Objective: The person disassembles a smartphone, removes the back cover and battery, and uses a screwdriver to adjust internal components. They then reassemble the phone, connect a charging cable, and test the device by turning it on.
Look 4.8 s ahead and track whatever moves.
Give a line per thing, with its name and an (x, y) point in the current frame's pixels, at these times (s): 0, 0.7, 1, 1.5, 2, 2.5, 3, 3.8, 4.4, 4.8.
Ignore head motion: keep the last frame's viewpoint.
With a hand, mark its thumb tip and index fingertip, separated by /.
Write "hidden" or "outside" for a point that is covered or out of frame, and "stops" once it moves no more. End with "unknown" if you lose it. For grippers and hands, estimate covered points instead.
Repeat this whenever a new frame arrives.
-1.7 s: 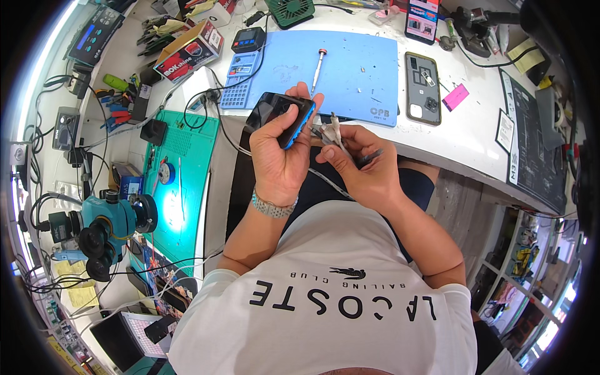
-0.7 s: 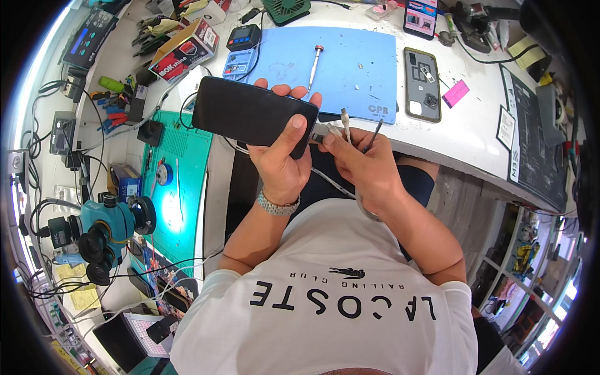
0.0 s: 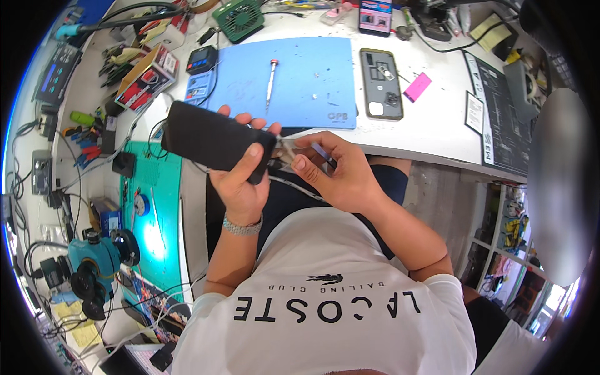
black smartphone with blue frame and open back: (218, 141) (220, 162) (217, 171) (186, 269) (185, 314) (192, 284) (191, 280) (220, 99) (242, 82) (243, 80)
grey multi-head charging cable: (285, 155) (259, 211) (284, 203) (228, 245) (249, 192) (238, 185) hidden hidden hidden hidden
white charging cable: hidden (169, 302) (169, 302) (169, 302) (164, 311) (156, 303) (248, 158) (314, 96) (275, 97) (276, 97)
dark metal tweezers: (324, 155) (445, 108) (434, 112) stops
left hand: (258, 148)/(224, 108) (215, 166)/(237, 135) (232, 175)/(235, 151) (188, 263)/(179, 242) (176, 304)/(172, 298) (202, 274)/(188, 256) (209, 291)/(208, 264) (228, 98)/(224, 76) (252, 77)/(250, 61) (260, 77)/(250, 58)
right hand: (294, 159)/(299, 155) (427, 92)/(429, 83) (290, 184)/(288, 180) (242, 229)/(244, 233) (255, 183)/(252, 176) (231, 223)/(231, 226) (257, 130)/(258, 118) (304, 104)/(298, 101) (282, 107)/(280, 102) (281, 105)/(283, 105)

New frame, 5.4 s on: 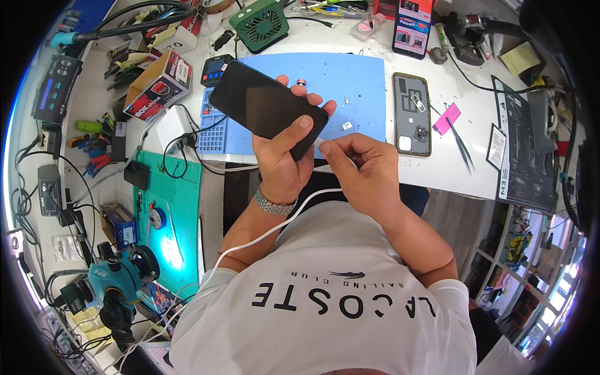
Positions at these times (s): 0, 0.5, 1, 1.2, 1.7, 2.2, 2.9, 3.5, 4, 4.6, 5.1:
black smartphone with blue frame and open back: (268, 109) (282, 115) (323, 127) (341, 129) (326, 120) (324, 120) (335, 117) (341, 147) (339, 148) (329, 138) (313, 134)
white charging cable: (322, 143) (317, 172) (328, 190) (341, 192) (337, 183) (336, 182) (339, 189) (232, 265) (233, 261) (267, 218) (302, 196)
small SIM card tray: (416, 98) (414, 104) (412, 109) (382, 123) (352, 120) (349, 120) (359, 133) (370, 121) hidden hidden hidden
tiny white SIM card: (421, 107) (421, 107) (421, 107) (421, 107) (421, 107) (409, 104) (363, 129) hidden hidden hidden hidden
left hand: (309, 120)/(282, 78) (301, 127)/(302, 98) (334, 136)/(329, 111) (341, 136)/(349, 140) (341, 132)/(343, 132) (339, 133)/(339, 131) (352, 145)/(348, 143) (316, 171)/(329, 169) (313, 168)/(322, 168) (314, 166)/(321, 161) (318, 161)/(322, 139)
right hand: (324, 147)/(323, 152) (420, 108)/(422, 102) (419, 113)/(417, 107) (400, 130)/(393, 124) (426, 111)/(420, 102) (408, 112)/(407, 104) (370, 136)/(379, 108) (381, 117)/(376, 101) (375, 128)/(357, 127) (399, 118)/(391, 103) (375, 105)/(373, 92)

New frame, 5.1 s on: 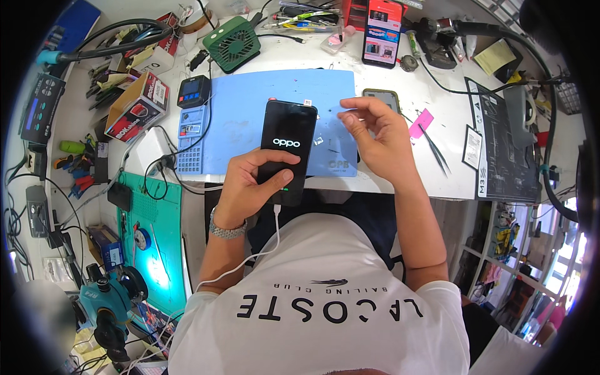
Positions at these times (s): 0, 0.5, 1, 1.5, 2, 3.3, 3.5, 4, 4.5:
black smartphone with blue frame and open back: (285, 152) (285, 158) (290, 155) (270, 140) (238, 144) (227, 129) (221, 121) (225, 123) (237, 121)
white charging cable: (277, 213) (274, 214) (267, 221) (235, 272) (251, 203) (241, 183) (240, 173) (242, 176) (246, 178)
left hand: (291, 178)/(294, 156) (284, 159)/(276, 122) (285, 150)/(286, 135) (292, 174)/(255, 148) (211, 158)/(237, 139) (218, 132)/(229, 120) (204, 128)/(226, 111) (201, 128)/(227, 111) (233, 127)/(234, 116)
right hand: (344, 119)/(342, 106) (304, 126)/(302, 119) (304, 140)/(305, 120) (273, 140)/(281, 123) (254, 176)/(240, 163) (417, 145)/(423, 141) (443, 158)/(448, 155) (482, 164)/(486, 162) (483, 165)/(486, 162)

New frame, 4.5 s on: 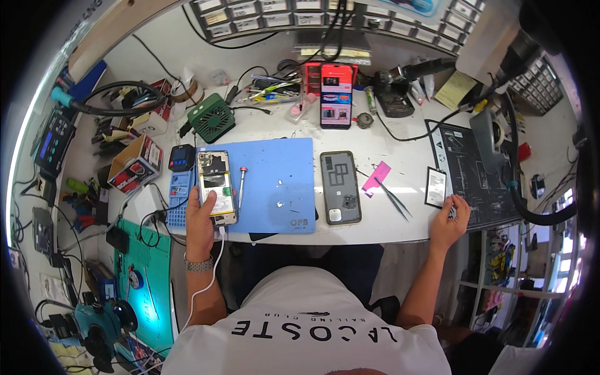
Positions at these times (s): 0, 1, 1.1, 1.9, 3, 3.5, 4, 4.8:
bunch of pens and small hand tools: (274, 86) (274, 86) (268, 81) (271, 61) (274, 62) (273, 74) (278, 83) (292, 87)
left hand: (212, 191)/(215, 181) (197, 209)/(189, 203) (197, 212)/(192, 207) (198, 211)/(195, 207) (197, 211)/(195, 208) (197, 212)/(195, 208) (197, 211)/(195, 208) (202, 207)/(199, 206)
right hand: (451, 201)/(453, 198) (295, 100)/(281, 87) (285, 92)/(271, 72) (276, 71)/(271, 59) (279, 74)/(270, 62) (280, 88)/(274, 73) (274, 82)/(276, 73) (276, 78)/(277, 75)

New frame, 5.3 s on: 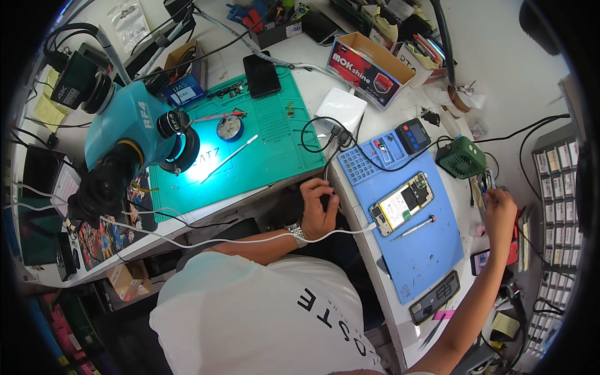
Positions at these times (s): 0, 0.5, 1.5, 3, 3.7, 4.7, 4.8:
thin silver blade tool: (231, 157) (231, 157) (231, 157) (231, 157) (247, 149) (495, 202) (508, 206)
left hand: (334, 199)/(332, 194) (349, 241)/(349, 216) (323, 216)/(324, 209) (315, 230)/(311, 199) (304, 247)/(313, 228) (317, 258)/(329, 240) (335, 284)/(347, 273)
right hand: (490, 197)/(491, 193) (459, 218)/(462, 211) (302, 240)/(311, 222) (305, 249)/(307, 248) (226, 173)/(223, 168) (490, 215)/(497, 205) (514, 214)/(515, 211)

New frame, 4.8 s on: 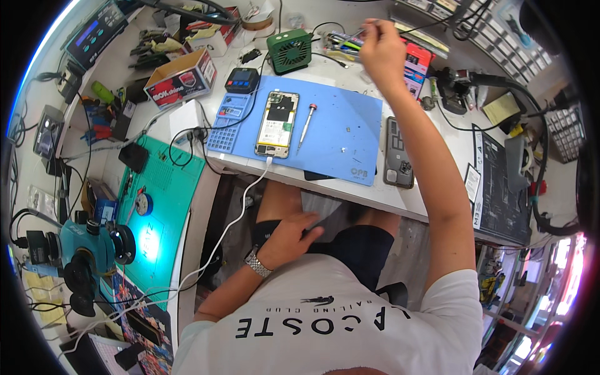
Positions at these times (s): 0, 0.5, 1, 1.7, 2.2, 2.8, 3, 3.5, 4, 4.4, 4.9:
black smartphone with blue frame and open back: (277, 124) (277, 124) (277, 124) (274, 120) (287, 118) (338, 162) (339, 167) (336, 168) (335, 178) (335, 178) (336, 173)
white charging cable: (268, 163) (268, 163) (268, 163) (260, 163) (269, 170) (296, 203) (297, 206) stops
silver precision screwdriver with red cap: (306, 127) (304, 124) (319, 106) (415, 169) (418, 165) (391, 142) (377, 137) (371, 141) (361, 142) (362, 142) (368, 144)
left hand: (315, 230)/(314, 213) (280, 209)/(274, 209) (235, 135)/(228, 140) (287, 125)/(262, 116) (282, 104)/(279, 105) (339, 147)/(342, 145) (343, 153)/(346, 152) (346, 150)/(343, 154) (345, 159)/(342, 159) stops
right hand: (368, 28)/(368, 25) (313, 99)/(332, 106) (314, 115)/(317, 111) (405, 173)/(409, 167) (414, 166)/(414, 162) (376, 140)/(376, 137) (365, 141)/(365, 136) (364, 143)/(360, 135) (366, 143)/(361, 137) (362, 149)/(358, 137) (369, 147)/(363, 139)

